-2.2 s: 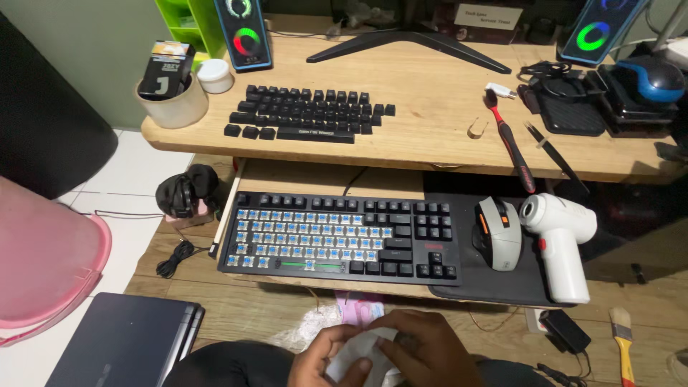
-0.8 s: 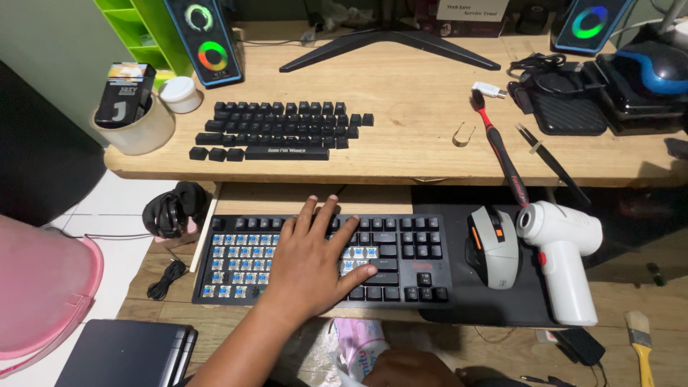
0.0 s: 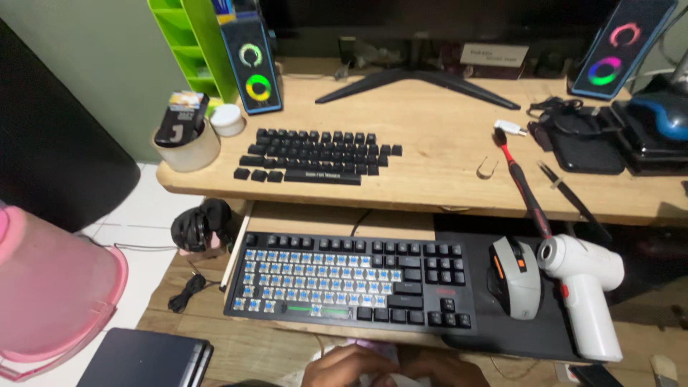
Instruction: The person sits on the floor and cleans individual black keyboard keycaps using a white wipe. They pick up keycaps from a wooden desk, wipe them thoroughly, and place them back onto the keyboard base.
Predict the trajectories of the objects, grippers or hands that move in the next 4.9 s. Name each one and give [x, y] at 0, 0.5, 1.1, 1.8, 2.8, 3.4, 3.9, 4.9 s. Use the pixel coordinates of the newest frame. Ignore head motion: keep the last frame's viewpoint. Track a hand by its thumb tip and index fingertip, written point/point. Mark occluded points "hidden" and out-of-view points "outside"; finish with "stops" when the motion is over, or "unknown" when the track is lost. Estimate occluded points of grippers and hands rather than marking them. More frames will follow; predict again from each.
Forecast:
white wipe: [403, 381] [444, 367] [446, 382] outside outside outside outside outside
black keycap: [397, 151] [397, 151] [408, 221] [425, 334] [431, 351] [440, 371] [440, 360] [431, 352]
left hand: [391, 379]/[382, 368] [399, 185]/[391, 166] [415, 143]/[412, 135] [425, 352]/[425, 320] [427, 361]/[434, 337] outside/[430, 337] [438, 373]/[437, 352] [430, 367]/[434, 341]
right hand: [412, 382]/[411, 376] [462, 373]/[453, 351] [451, 370]/[439, 355] [444, 363]/[448, 350] [442, 359]/[432, 356] [447, 372]/[461, 376] [447, 364]/[440, 360] [443, 361]/[441, 346]

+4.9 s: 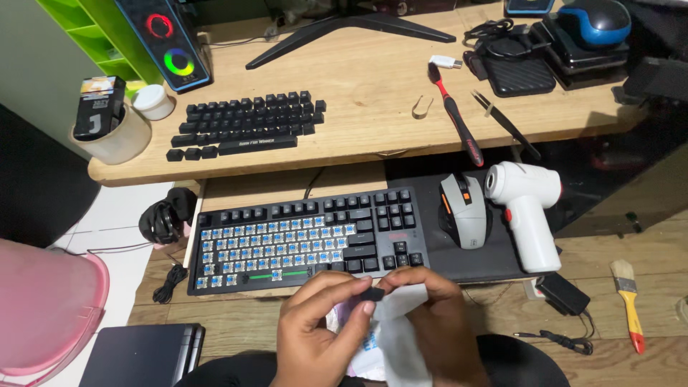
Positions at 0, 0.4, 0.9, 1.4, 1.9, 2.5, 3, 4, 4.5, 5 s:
white wipe: [396, 335] [401, 341] [397, 343] [390, 348] [387, 354] [377, 354] [372, 352] [388, 335] [383, 351] [373, 351]
black keycap: [373, 293] [380, 297] [380, 306] [370, 314] [368, 330] [352, 331] [340, 337] [333, 332] [342, 328] [348, 324]
left hand: [368, 307]/[368, 283] [376, 310]/[378, 287] [381, 324]/[374, 307] [375, 327]/[366, 302] [368, 327]/[358, 328] [349, 338]/[337, 320] [341, 354]/[330, 330] [337, 343]/[337, 318] [344, 342]/[343, 318] [344, 338]/[346, 313]
right hand: [396, 300]/[392, 287] [389, 301]/[388, 308] [386, 296]/[375, 303] [380, 312]/[368, 310] [406, 346]/[371, 311] [383, 343]/[370, 296] [359, 360]/[354, 315] [362, 347]/[373, 333] [432, 286]/[418, 316] [386, 295]/[372, 299]

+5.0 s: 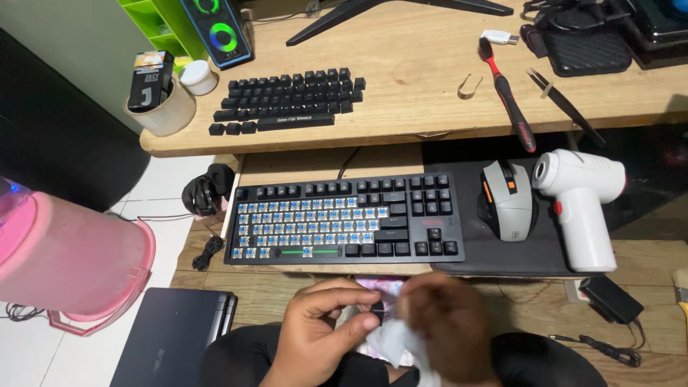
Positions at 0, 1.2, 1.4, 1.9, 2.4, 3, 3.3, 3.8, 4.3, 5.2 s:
white wipe: [400, 339] [457, 312] [457, 309] [452, 302] [448, 303] [423, 327] [394, 325] [398, 319] [415, 300] hidden
black keycap: [377, 310] hidden hidden hidden hidden [383, 209] stops
black keycap: [359, 83] [359, 83] [359, 83] [359, 83] [359, 83] [359, 83] [359, 83] [359, 83] [367, 74] [386, 52]
left hand: [372, 323]/[374, 298] [376, 218]/[375, 210] [379, 217]/[374, 212] [378, 220]/[380, 208] [369, 216]/[378, 217] [411, 312]/[412, 298] [374, 286]/[377, 270] [385, 289]/[387, 272] [352, 77]/[353, 63] [371, 73]/[373, 58]
right hand: [417, 285]/[401, 288] [495, 274]/[490, 260] [503, 276]/[495, 264] [496, 269]/[487, 260] [484, 270]/[479, 261] [507, 275]/[448, 252] [409, 304]/[402, 251] [416, 304]/[406, 290] [445, 290]/[441, 285] [452, 307]/[446, 303]

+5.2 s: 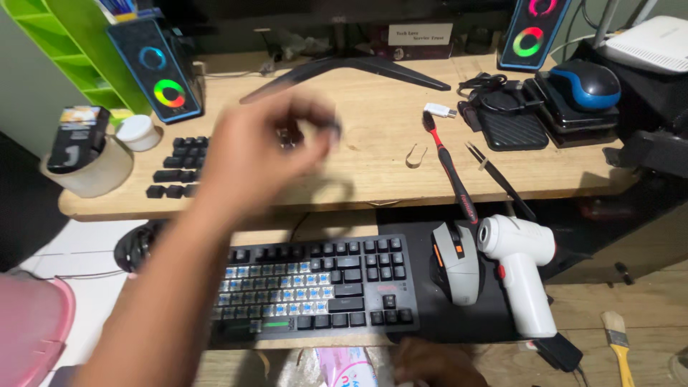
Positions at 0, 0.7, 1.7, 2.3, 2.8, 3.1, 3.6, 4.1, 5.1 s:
black keycap: [334, 129] hidden outside [312, 383] outside [327, 370] [319, 386] hidden hidden
left hand: [319, 148]/[321, 133] outside/[339, 376] outside outside/[298, 364] outside outside/[317, 358] outside/[312, 381] outside outside
right hand: [408, 377]/[402, 374] [354, 373]/[349, 358] outside/[329, 384] [336, 379]/[330, 369] outside/[347, 383] [367, 362]/[357, 363] outside/[329, 386] outside outside/[335, 377]

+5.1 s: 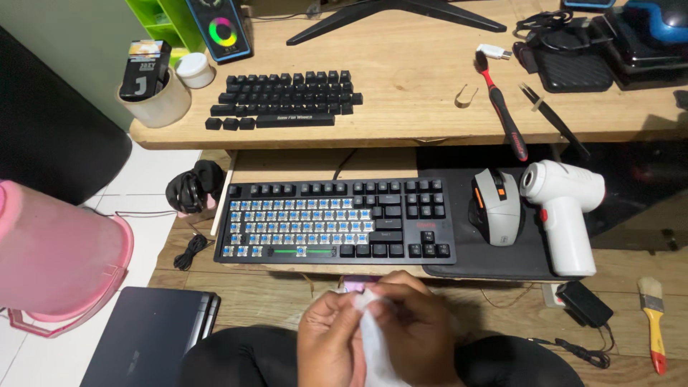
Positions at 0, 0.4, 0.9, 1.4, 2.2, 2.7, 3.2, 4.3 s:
white wipe: [375, 344] [399, 338] [390, 344] [378, 346] [452, 322] [451, 318] [449, 317] [442, 310]
black keycap: hidden [372, 294] [374, 289] [375, 292] [355, 215] hidden hidden hidden
left hand: [356, 307]/[353, 307] [357, 294]/[358, 298] [369, 310]/[364, 296] [366, 305]/[364, 291] [350, 222]/[359, 209] [354, 219]/[362, 211] [361, 223]/[363, 211] [352, 219]/[354, 221]
right hand: [373, 306]/[375, 293] [414, 277]/[398, 283] [395, 294]/[385, 289] [391, 283]/[384, 281] [504, 266]/[500, 260] [503, 266]/[499, 257] [500, 267]/[497, 258] [489, 266]/[484, 256]

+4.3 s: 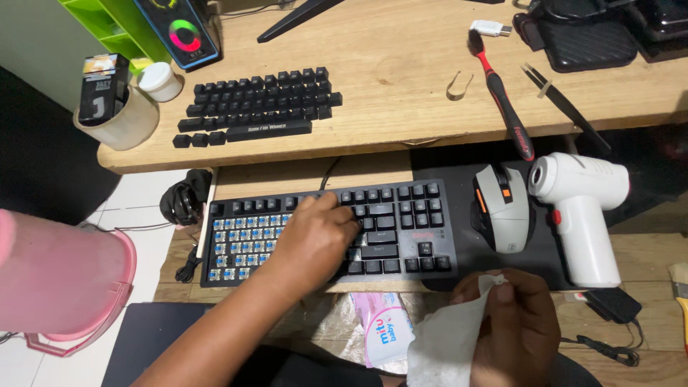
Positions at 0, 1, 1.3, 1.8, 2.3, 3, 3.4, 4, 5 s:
white wipe: [446, 342] [433, 344] [437, 340] [399, 338] [417, 314] [434, 313] [422, 315] [417, 351] [409, 358]
black keycap: [335, 99] [335, 99] [335, 99] [335, 99] [335, 99] [371, 191] [395, 255] hidden [402, 296]
left hand: [342, 236]/[346, 237] [338, 242]/[353, 226] [328, 239]/[341, 206] [384, 321]/[378, 314] [337, 205]/[333, 197] [349, 81]/[334, 68] [403, 273]/[399, 244] [396, 310]/[395, 296] [397, 312]/[396, 299]
right hand: [499, 288]/[492, 276] [464, 279]/[461, 269] [469, 277]/[466, 266] [414, 311]/[410, 293] [427, 293]/[421, 279] [452, 289]/[444, 270] [444, 265]/[443, 252] [418, 296]/[407, 287] [413, 304]/[408, 293]

